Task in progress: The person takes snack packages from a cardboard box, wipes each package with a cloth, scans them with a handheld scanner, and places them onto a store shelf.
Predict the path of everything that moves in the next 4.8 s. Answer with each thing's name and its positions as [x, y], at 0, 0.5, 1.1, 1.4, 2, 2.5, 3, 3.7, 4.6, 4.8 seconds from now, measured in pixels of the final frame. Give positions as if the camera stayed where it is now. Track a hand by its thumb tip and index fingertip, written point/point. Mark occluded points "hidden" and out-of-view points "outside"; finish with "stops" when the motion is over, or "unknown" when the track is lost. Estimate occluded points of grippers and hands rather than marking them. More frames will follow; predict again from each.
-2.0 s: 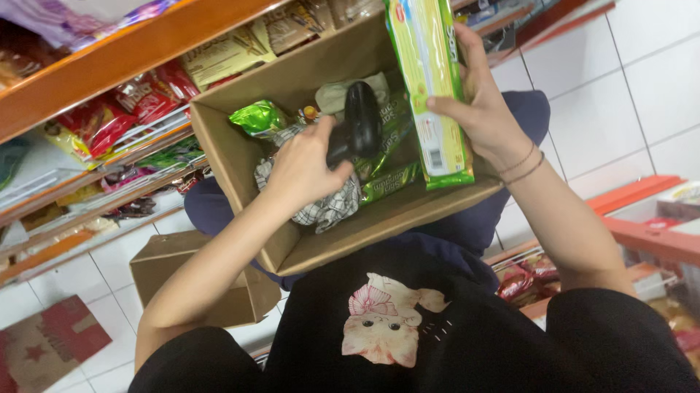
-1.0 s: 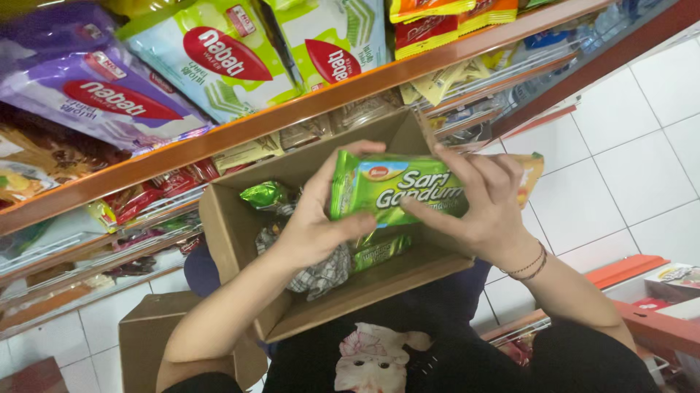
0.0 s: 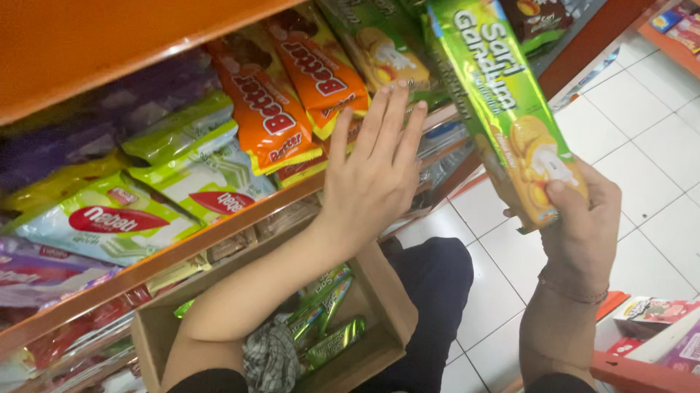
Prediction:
green and yellow Sari Gandum pack: [505, 109] [462, 55] [444, 40] [442, 36] stops
green and brown Sari Gandum pack: hidden hidden hidden hidden hidden hidden hidden [360, 287] [307, 319] [315, 314]
left hand: [411, 156]/[415, 102] [409, 158]/[402, 102] [410, 156]/[403, 98] [411, 156]/[409, 97] [413, 212]/[419, 174] [307, 287]/[310, 265] [345, 267]/[350, 261] [343, 305]/[349, 275] [300, 288]/[220, 228] [310, 277]/[264, 231]
right hand: [555, 183]/[531, 160] [531, 118]/[510, 71] [468, 104]/[471, 97] [459, 98]/[459, 86] [443, 127]/[454, 107] [334, 249]/[322, 240] [304, 260]/[295, 257] [301, 253]/[293, 250] [373, 336]/[314, 301] [376, 333]/[318, 314]

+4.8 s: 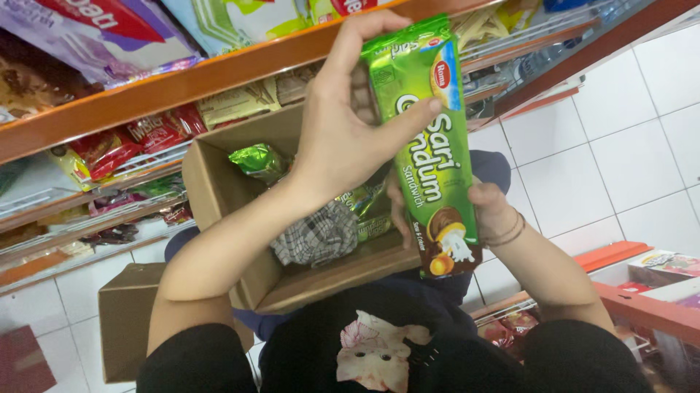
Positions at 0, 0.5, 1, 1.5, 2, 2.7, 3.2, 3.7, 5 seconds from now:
green and brown Sari Gandum pack: [429, 147] [565, 47] outside outside outside outside outside hidden hidden
left hand: [430, 108]/[399, 31] [517, 202]/[553, 56] [634, 126]/outside outside outside outside [632, 35]/outside [444, 123]/[447, 93] [304, 167]/[295, 122]
right hand: [476, 194]/[396, 176] [539, 201]/[540, 130] [699, 100]/outside outside outside outside outside [507, 59]/[531, 22] [393, 99]/[406, 76]

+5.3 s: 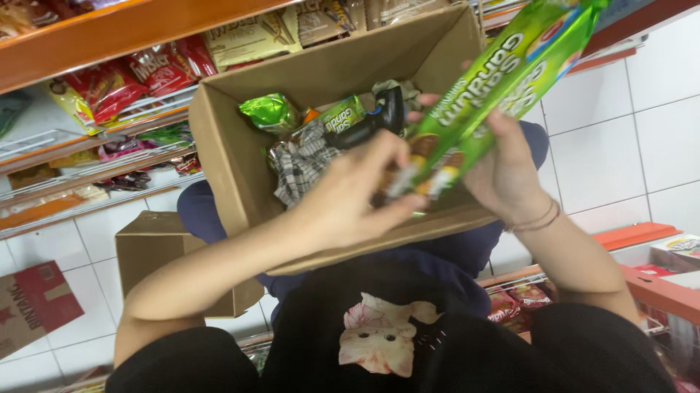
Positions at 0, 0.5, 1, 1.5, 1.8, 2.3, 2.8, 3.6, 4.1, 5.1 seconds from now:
pair of green and brown Sari Gandum packs: [492, 98] [527, 98] [521, 111] [495, 48] [376, 134] [378, 122] [563, 3] [485, 23] [402, 157] [465, 136]
pale green cloth: [396, 92] [388, 87] [425, 95] [472, 124] [316, 2] outside [431, 134] [365, 173] [401, 60] [385, 140]
left hand: [415, 195]/[398, 159] [415, 109]/[415, 92] [419, 104]/[421, 84] [479, 204]/[491, 130] [345, 91]/[325, 10] [349, 71]/outside [405, 187]/[441, 165] [384, 213]/[378, 188] [395, 132]/[434, 103] [384, 156]/[387, 144]
right hand: [491, 110]/[466, 81] [555, 97]/[498, 90] [559, 98]/[495, 93] [530, 90]/[461, 70] [379, 94]/[352, 90] [384, 76]/[363, 77] [623, 31]/outside [524, 58]/outside [451, 73]/[392, 52] [511, 129]/[442, 135]

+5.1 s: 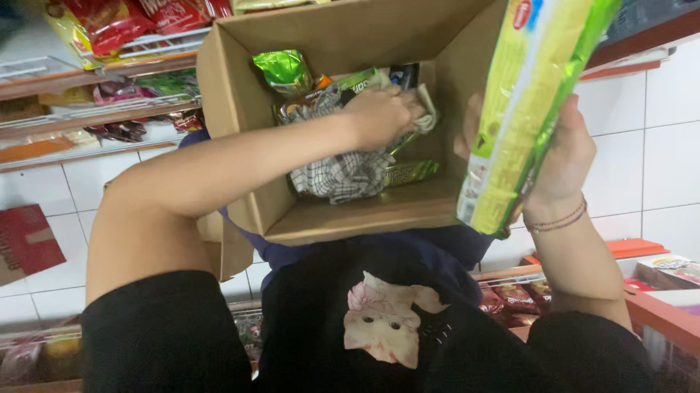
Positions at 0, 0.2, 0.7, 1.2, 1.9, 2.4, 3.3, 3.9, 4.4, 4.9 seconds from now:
pair of green and brown Sari Gandum packs: [525, 109] [484, 113] [475, 110] [483, 25] outside outside outside outside [427, 209] [537, 92]
pale green cloth: [419, 111] [359, 88] [364, 91] stops
black and white checkered cloth: [337, 166] [337, 166] [324, 142] [352, 99] [279, 95] [357, 168] [358, 133] [380, 118] [315, 55] [329, 152]
left hand: [413, 129]/[417, 117] [380, 135]/[393, 115] [343, 171]/[351, 166] [403, 197]/[420, 87] [390, 132]/[394, 56] [395, 206]/[412, 171] [386, 173]/[422, 169] [425, 165]/[470, 155] [357, 78]/[351, 42] [351, 192]/[376, 146]
right hand: [581, 105]/[497, 106] [527, 87]/[463, 90] [509, 86]/[452, 94] [495, 107]/[444, 83] [448, 64]/[405, 38] [541, 16]/outside [557, 34]/[450, 4] [512, 37]/[455, 15] [417, 156]/[389, 121] [588, 72]/[510, 73]

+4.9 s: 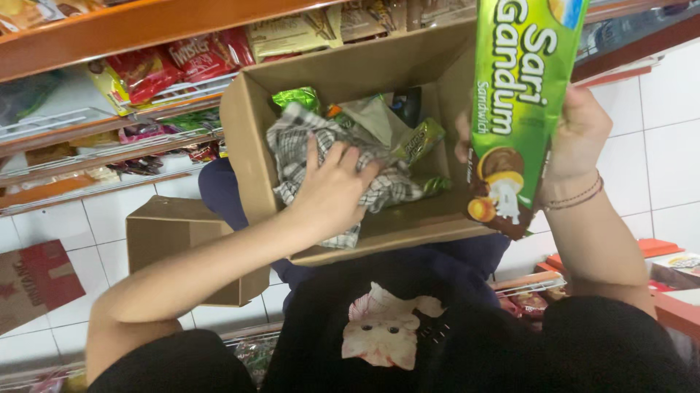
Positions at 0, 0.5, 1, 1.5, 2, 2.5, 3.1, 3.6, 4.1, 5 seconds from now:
pair of green and brown Sari Gandum packs: [520, 104] [504, 108] [500, 111] [509, 104] [548, 102] [525, 89] [546, 102] [507, 106] [494, 93] outside
black handheld barcode scanner: [405, 106] [406, 102] [407, 101] [432, 80] [488, 190] [489, 219] [443, 145] [394, 118] [371, 109] [371, 109]
black and white checkered cloth: [334, 169] [339, 187] stops
left hand: [357, 206]/[377, 162] [407, 123]/[410, 120] [391, 124]/[396, 112] [436, 136]/[434, 101] [456, 232]/[480, 185] [453, 250]/[478, 213] [416, 180]/[422, 148] [385, 128]/[402, 102] [505, 125]/[497, 58] outside
right hand: [562, 84]/[494, 88] [530, 121]/[501, 66] [524, 124]/[519, 57] [559, 122]/[521, 80] [575, 137]/[589, 37] [552, 124]/[561, 27] [560, 132]/[595, 36] [494, 170]/[549, 74] [494, 191]/[545, 123] outside

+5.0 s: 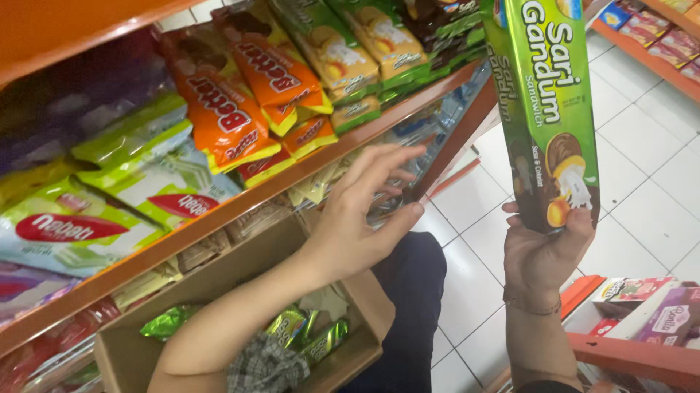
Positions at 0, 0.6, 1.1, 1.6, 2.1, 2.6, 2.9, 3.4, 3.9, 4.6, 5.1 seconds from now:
pair of green and brown Sari Gandum packs: [545, 104] [535, 55] [519, 13] [505, 3] outside outside outside hidden hidden hidden hidden
green and brown Sari Gandum pack: hidden hidden hidden hidden hidden hidden hidden [300, 317] [300, 317] [290, 307] [260, 294]
black handheld barcode scanner: [270, 279] [270, 279] [270, 279] [270, 279] [270, 279] [270, 279] [270, 279] [303, 275] [254, 286] [224, 306] hidden
left hand: [417, 210]/[421, 152] [472, 161]/[475, 110] [507, 124]/[503, 58] [507, 118]/[495, 47] [503, 120]/[484, 47] [507, 145]/[512, 90] [432, 246]/[441, 218] [287, 310]/[290, 279] [272, 324]/[282, 307] [285, 313]/[279, 281] unknown
right hand: [586, 203]/[570, 166] [577, 110]/[576, 117] [615, 46]/[564, 55] [550, 49]/[562, 38] [530, 37]/[546, 23] [525, 51]/[540, 39] [472, 125]/[471, 112] [310, 264]/[304, 255] [251, 295]/[246, 284] [253, 269]/[257, 266] [268, 299]/[248, 262]

